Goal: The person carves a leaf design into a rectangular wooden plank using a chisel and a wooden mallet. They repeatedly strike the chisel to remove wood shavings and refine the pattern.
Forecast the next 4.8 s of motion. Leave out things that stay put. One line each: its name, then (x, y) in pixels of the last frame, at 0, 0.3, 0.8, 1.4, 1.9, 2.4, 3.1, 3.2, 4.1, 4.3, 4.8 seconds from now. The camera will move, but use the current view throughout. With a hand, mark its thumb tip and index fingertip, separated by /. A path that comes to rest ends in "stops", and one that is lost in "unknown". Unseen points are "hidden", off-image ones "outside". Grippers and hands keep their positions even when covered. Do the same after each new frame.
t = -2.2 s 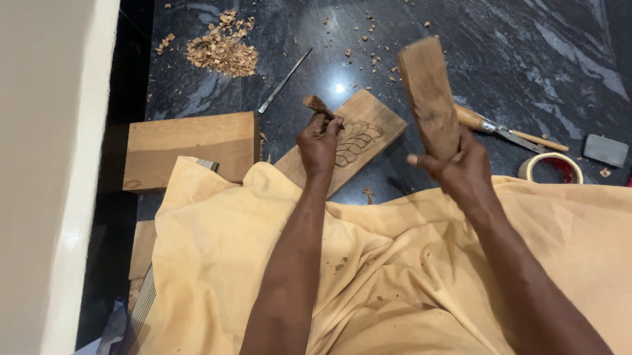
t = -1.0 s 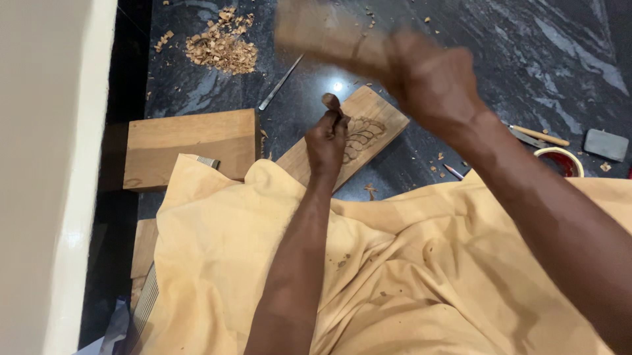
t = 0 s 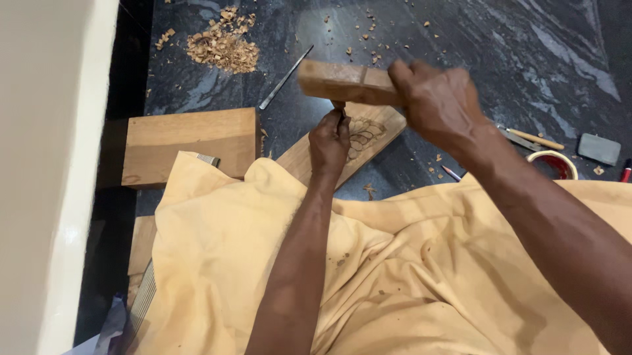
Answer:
wooden block mallet: (357, 84) (415, 37) (451, 25) (432, 23) (356, 53) (428, 17) (350, 68) (380, 32) (398, 27) (398, 27) (390, 29)
small carving chisel with dark wooden handle: (341, 112) (324, 106) (333, 101) (329, 101) (335, 103) (327, 103) (332, 106) (326, 104) (324, 106) (326, 105) (330, 104)
right hand: (402, 87)/(406, 68) (417, 97)/(449, 63) (423, 73)/(470, 34) (418, 71)/(456, 20) (395, 86)/(404, 60) (408, 56)/(436, 4) (395, 87)/(400, 63) (399, 85)/(422, 50) (398, 78)/(430, 31) (393, 75)/(425, 20) (389, 80)/(421, 38)

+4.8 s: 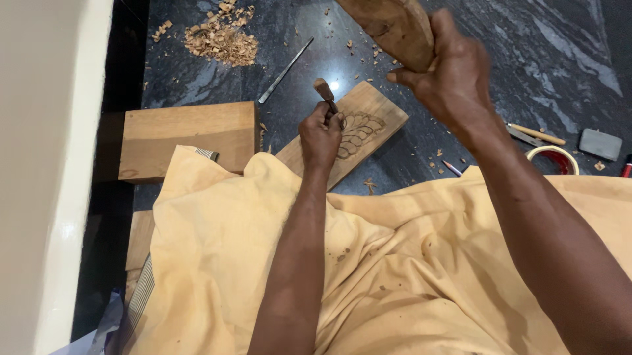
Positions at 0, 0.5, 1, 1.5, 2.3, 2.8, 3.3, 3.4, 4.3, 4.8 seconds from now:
wooden block mallet: (392, 26) (370, 74) (408, 122) (422, 110) (388, 34) (409, 26) (416, 47) (426, 54) (341, 77) (439, 118)
right hand: (391, 77)/(422, 34) (409, 101)/(420, 77) (403, 172)/(423, 146) (411, 161)/(431, 137) (408, 94)/(435, 59) (405, 78)/(445, 39) (421, 113)/(454, 82) (428, 119)/(460, 85) (391, 88)/(391, 74) (424, 172)/(444, 148)

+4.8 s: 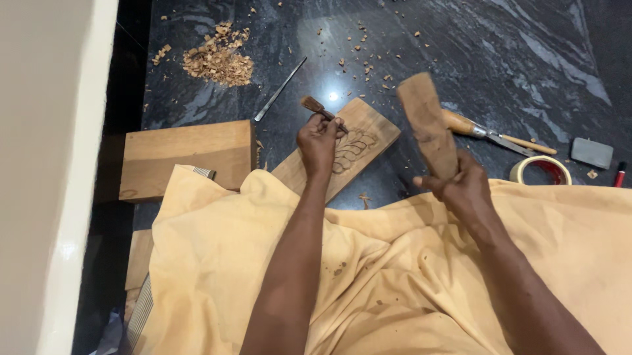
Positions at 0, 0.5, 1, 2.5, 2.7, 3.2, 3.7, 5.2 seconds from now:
wooden block mallet: (429, 127) (445, 114) (443, 76) (394, 27) (414, 29) (352, 81) (452, 30) (434, 38)
small carving chisel with dark wooden handle: (325, 113) (328, 112) (330, 112) (331, 112) (332, 108) (340, 111) stops
right hand: (417, 181)/(435, 156) (425, 171)/(448, 145) (423, 145)/(456, 110) (424, 66)/(436, 24) (427, 63)/(442, 18) (406, 89)/(405, 65) (426, 70)/(453, 17) (410, 80)/(439, 26)

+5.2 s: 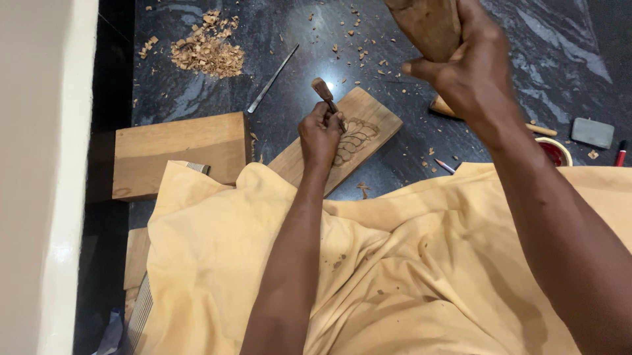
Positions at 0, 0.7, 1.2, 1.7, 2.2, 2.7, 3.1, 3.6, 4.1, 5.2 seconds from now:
wooden block mallet: (429, 24) (394, 30) (360, 53) (359, 49) (418, 125) (398, 142) (421, 125) (423, 35) (421, 21) (402, 21)
small carving chisel with dark wooden handle: (330, 103) (332, 102) (334, 103) (335, 106) (301, 107) (329, 103) (335, 102) (343, 101) (332, 103) (333, 105)
left hand: (337, 113)/(337, 112) (338, 113)/(339, 112) (337, 117)/(340, 112) (338, 119)/(338, 113) (315, 107)/(316, 106) (344, 110)/(343, 111) (348, 111)/(349, 111) (353, 112)/(350, 112) (346, 112)/(344, 114) (346, 114)/(345, 115)
right hand: (404, 68)/(433, 11) (412, 88)/(437, 48) (409, 91)/(415, 67) (405, 95)/(412, 73) (414, 181)/(431, 149) (396, 189)/(407, 174) (410, 175)/(422, 163) (406, 81)/(443, 54) (437, 65)/(459, 8) (416, 67)/(438, 22)

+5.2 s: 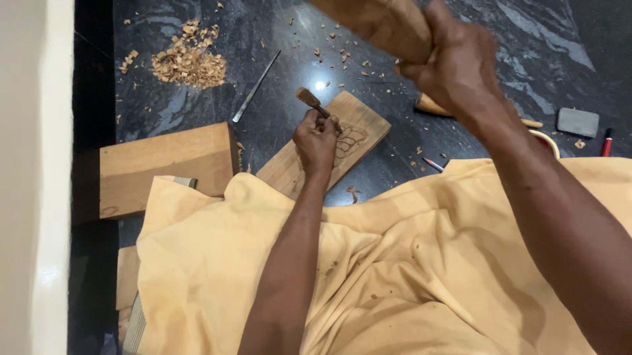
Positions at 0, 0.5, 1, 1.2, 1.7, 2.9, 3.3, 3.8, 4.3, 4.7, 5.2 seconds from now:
wooden block mallet: (380, 22) (343, 41) (401, 19) (341, 77) (401, 16) (389, 29) (389, 31) (363, 36) (419, 109) (423, 105) (420, 104)
small carving chisel with dark wooden handle: (319, 108) (322, 107) (324, 107) (328, 111) (319, 110) (320, 106) (325, 105) (337, 104) (308, 108) (328, 107) (329, 105)
right hand: (397, 67)/(416, 21) (391, 71)/(398, 51) (386, 61)/(405, 4) (397, 76)/(393, 63) (394, 59)/(412, 7) (403, 84)/(427, 44) (401, 85)/(429, 48) (397, 84)/(411, 47) (413, 162)/(429, 141) (413, 159)/(428, 137) (410, 160)/(426, 138)

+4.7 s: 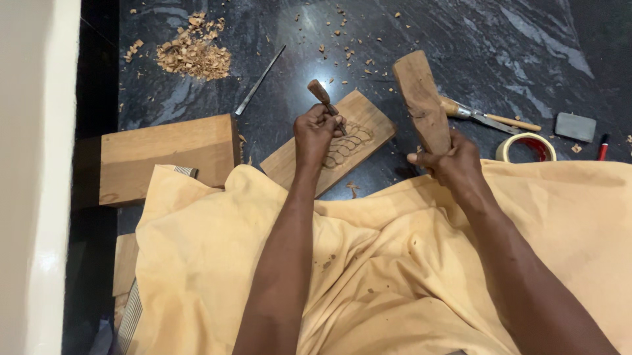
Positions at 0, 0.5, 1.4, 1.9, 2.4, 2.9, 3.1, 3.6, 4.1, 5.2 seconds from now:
wooden block mallet: (423, 106) (420, 105) (381, 54) (436, 39) (392, 28) (405, 31) (403, 30) (406, 29) (402, 81) (410, 140)
small carving chisel with dark wooden handle: (328, 105) (330, 103) (333, 104) (333, 104) (332, 107) (339, 103) (331, 105) (339, 103) (318, 108) (263, 148)
left hand: (335, 116)/(339, 113) (337, 116)/(340, 111) (342, 118)/(344, 115) (341, 117)/(343, 115) (343, 117)/(341, 117) (346, 115)/(343, 112) (342, 114)/(342, 114) (348, 116)/(344, 114) (330, 112)/(331, 108) (268, 144)/(271, 147)
right hand: (411, 158)/(427, 138) (409, 159)/(424, 138) (414, 106)/(432, 71) (427, 88)/(460, 53) (414, 79)/(437, 43) (415, 78)/(445, 35) (411, 79)/(440, 34) (412, 74)/(437, 25) (425, 131)/(442, 100) (397, 177)/(421, 165)

